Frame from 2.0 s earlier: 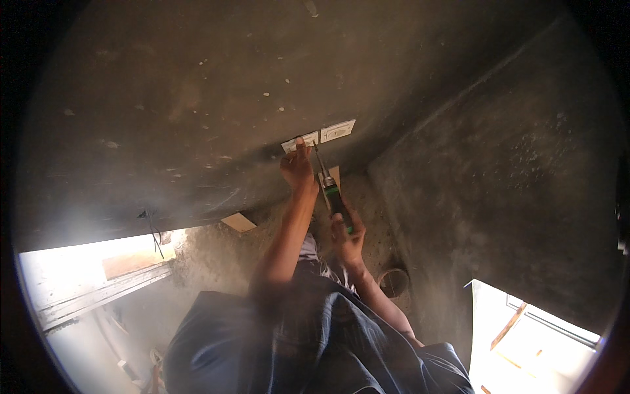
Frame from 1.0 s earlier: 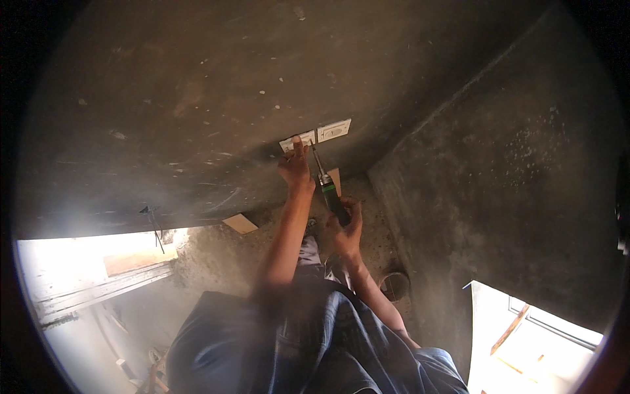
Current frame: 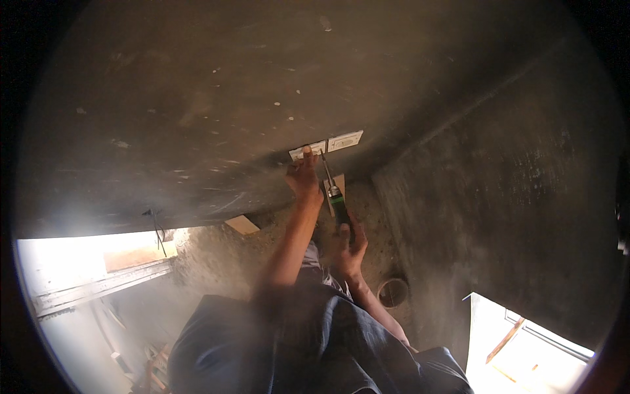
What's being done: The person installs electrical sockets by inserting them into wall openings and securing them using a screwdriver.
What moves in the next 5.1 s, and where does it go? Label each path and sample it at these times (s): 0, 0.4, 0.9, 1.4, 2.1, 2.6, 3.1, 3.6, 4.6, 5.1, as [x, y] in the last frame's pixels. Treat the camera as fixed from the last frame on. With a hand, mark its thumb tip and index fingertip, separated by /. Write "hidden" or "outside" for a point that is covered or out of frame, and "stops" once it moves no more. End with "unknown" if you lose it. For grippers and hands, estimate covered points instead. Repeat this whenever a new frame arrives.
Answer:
right hand: [347, 224]/[344, 213] [358, 212]/[349, 210] [342, 191]/[333, 201] [344, 191]/[335, 207] [351, 206]/[345, 197] [345, 216]/[347, 209] [349, 220]/[345, 211] [345, 215]/[344, 201] [336, 224]/[343, 205] [353, 218]/[349, 202]

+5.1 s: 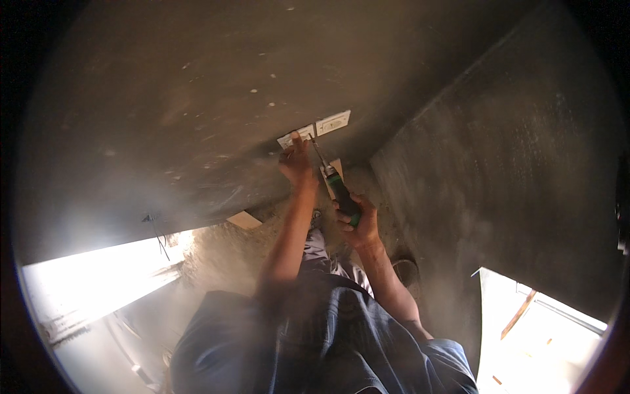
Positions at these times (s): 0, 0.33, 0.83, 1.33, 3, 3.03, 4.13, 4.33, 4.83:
left hand: [295, 134]/[299, 144] [289, 135]/[297, 142] [283, 133]/[291, 143] [284, 131]/[290, 142] [282, 135]/[293, 141] [282, 134]/[293, 140] [280, 132]/[287, 137] [283, 131]/[289, 136] [290, 133]/[298, 138]
right hand: [351, 202]/[345, 186] [337, 206]/[343, 187] [334, 204]/[339, 182] [343, 201]/[338, 183] [356, 195]/[343, 192] [355, 194]/[343, 191] [345, 199]/[334, 189] [342, 198]/[348, 183] [347, 195]/[336, 188]

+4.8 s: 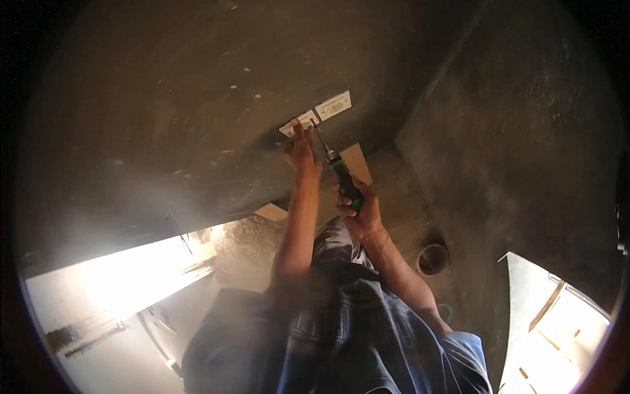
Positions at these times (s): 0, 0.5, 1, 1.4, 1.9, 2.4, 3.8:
green and black screwdriver: [339, 167] [341, 169] [339, 169] [340, 168] [340, 168] [340, 166] [391, 258]
left hand: [295, 121]/[305, 125] [299, 120]/[308, 129] [299, 119]/[305, 127] [295, 119]/[306, 125] [296, 120]/[308, 128] [297, 117]/[307, 125] [380, 258]/[392, 242]
right hand: [357, 179]/[347, 172] [352, 182]/[349, 174] [345, 181]/[349, 169] [347, 181]/[346, 171] [354, 177]/[347, 174] [344, 181]/[347, 161] [411, 267]/[395, 264]

